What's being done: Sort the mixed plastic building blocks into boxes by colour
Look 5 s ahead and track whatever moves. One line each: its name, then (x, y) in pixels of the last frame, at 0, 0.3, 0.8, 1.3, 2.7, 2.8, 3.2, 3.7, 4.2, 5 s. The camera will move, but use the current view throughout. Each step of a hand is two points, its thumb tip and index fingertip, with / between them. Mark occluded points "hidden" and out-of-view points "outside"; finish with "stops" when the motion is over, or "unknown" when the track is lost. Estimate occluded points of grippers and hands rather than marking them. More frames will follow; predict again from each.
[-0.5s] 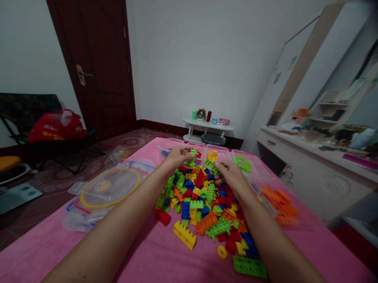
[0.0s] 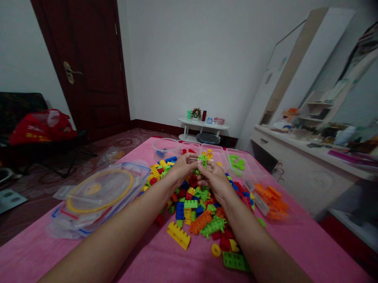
bunch of green blocks: (203, 160) (219, 155) hidden hidden hidden hidden hidden hidden hidden hidden
bunch of blue blocks: hidden hidden hidden hidden hidden hidden hidden (209, 175) (196, 169) (165, 146)
left hand: (205, 161)/(200, 158) (201, 158)/(201, 159) (184, 169)/(189, 167) (175, 186)/(181, 178) (192, 164)/(194, 163) (195, 169)/(198, 165) (200, 183)/(199, 177) (198, 176)/(199, 173) (196, 154)/(206, 162) (172, 133)/(170, 133)
right hand: (197, 165)/(200, 163) (218, 155)/(222, 157) (216, 159)/(216, 156) (209, 198)/(201, 189) (233, 148)/(236, 150) (228, 154)/(229, 152) (203, 181)/(198, 169) (209, 180)/(205, 176) (199, 169)/(198, 160) (212, 158)/(210, 158)

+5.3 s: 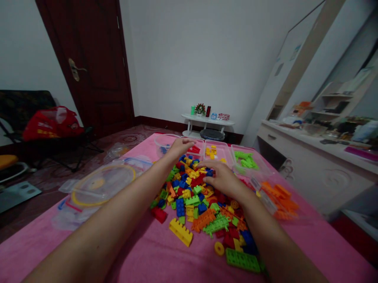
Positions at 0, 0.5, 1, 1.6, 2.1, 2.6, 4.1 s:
small red block: hidden (218, 165) (222, 162) (210, 169) (212, 176) (211, 185) hidden
left hand: (195, 144)/(196, 143) (206, 171)/(210, 169) (227, 205)/(227, 199) (178, 162)/(185, 159) (178, 164)/(184, 163) (191, 157)/(191, 158) unknown
right hand: (206, 177)/(197, 167) (221, 167)/(215, 159) (225, 164)/(221, 160) (213, 171)/(211, 167) (216, 181)/(211, 171) (213, 191)/(209, 184) (244, 141)/(238, 143)

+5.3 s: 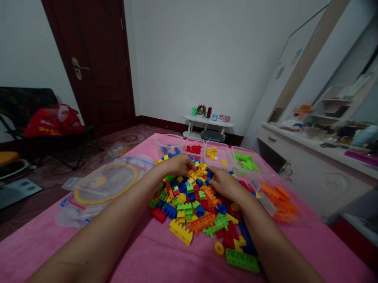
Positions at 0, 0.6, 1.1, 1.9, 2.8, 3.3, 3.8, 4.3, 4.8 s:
long yellow block: (181, 231) (181, 231) (181, 231) (179, 237) (221, 163) (211, 175) hidden hidden hidden
long orange block: (210, 195) (210, 195) (210, 195) (210, 195) (210, 195) (210, 195) (210, 195) (210, 195) (211, 175)
left hand: (187, 176)/(195, 171) (189, 171)/(188, 172) (189, 161)/(190, 161) (188, 162)/(189, 162) (190, 161)/(191, 162) (210, 163)/(207, 165) (192, 150)/(191, 152) (189, 165)/(188, 166) (189, 177)/(194, 173)
right hand: (211, 182)/(206, 167) (204, 195)/(204, 190) (192, 216)/(189, 210) (187, 228)/(180, 223) (222, 164)/(217, 156) (209, 162)/(206, 159) unknown

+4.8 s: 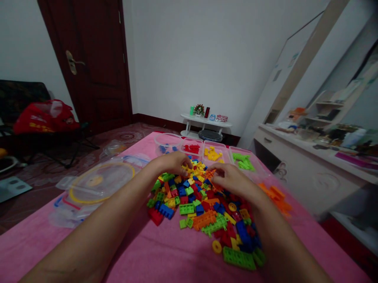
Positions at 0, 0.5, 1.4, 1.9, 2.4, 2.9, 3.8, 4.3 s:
long orange block: (204, 220) (204, 221) (197, 162) (197, 160) (219, 156) (272, 174) hidden hidden
long orange block: (210, 175) (226, 167) (218, 177) (221, 166) (224, 163) (271, 174) hidden hidden
bunch of orange blocks: hidden hidden hidden hidden hidden hidden (237, 184) (278, 178)
left hand: (188, 176)/(192, 172) (209, 225)/(209, 215) (197, 155)/(200, 155) (199, 151)/(200, 151) (223, 152)/(221, 143) (213, 144)/(213, 142) (238, 184)/(241, 175) (228, 171)/(229, 166)
right hand: (215, 177)/(208, 171) (226, 171)/(221, 165) (220, 183)/(213, 171) (218, 171)/(218, 167) (213, 162)/(211, 156) (277, 179)/(273, 171) (230, 191)/(226, 181) (269, 180)/(266, 171)

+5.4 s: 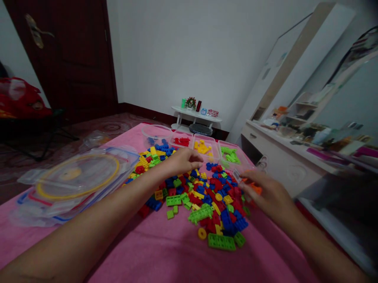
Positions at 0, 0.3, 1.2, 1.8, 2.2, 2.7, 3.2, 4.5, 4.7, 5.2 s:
wide green plate block: (221, 242) (222, 243) (175, 235) stops
left hand: (202, 164)/(203, 162) (186, 149)/(187, 149) (190, 153)/(192, 152) (191, 156)/(193, 155) (190, 155)/(193, 155) (190, 156)/(192, 155) (189, 156)/(191, 156) (182, 150)/(184, 149) (174, 149)/(176, 149) (163, 166)/(166, 161)
right hand: (243, 188)/(239, 179) (230, 252)/(236, 208) (228, 202)/(222, 187) (248, 200)/(245, 203) (254, 201)/(253, 201) (215, 174)/(223, 163) (208, 164)/(209, 162) (188, 172)/(183, 159) (193, 179)/(186, 169) (202, 170)/(197, 166)

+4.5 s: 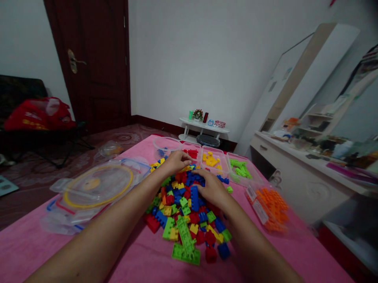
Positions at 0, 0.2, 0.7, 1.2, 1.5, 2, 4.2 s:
green block: hidden hidden hidden (203, 167) (210, 173) (209, 175) hidden
left hand: (191, 163)/(193, 162) (183, 162)/(185, 162) (173, 179)/(176, 173) (206, 158)/(201, 167) (209, 166)/(202, 176) (167, 182)/(171, 173) (201, 163)/(202, 161)
right hand: (198, 186)/(192, 172) (203, 193)/(195, 183) (211, 185)/(206, 179) (210, 169)/(209, 160) (206, 172)/(205, 165) (201, 177)/(200, 172) unknown

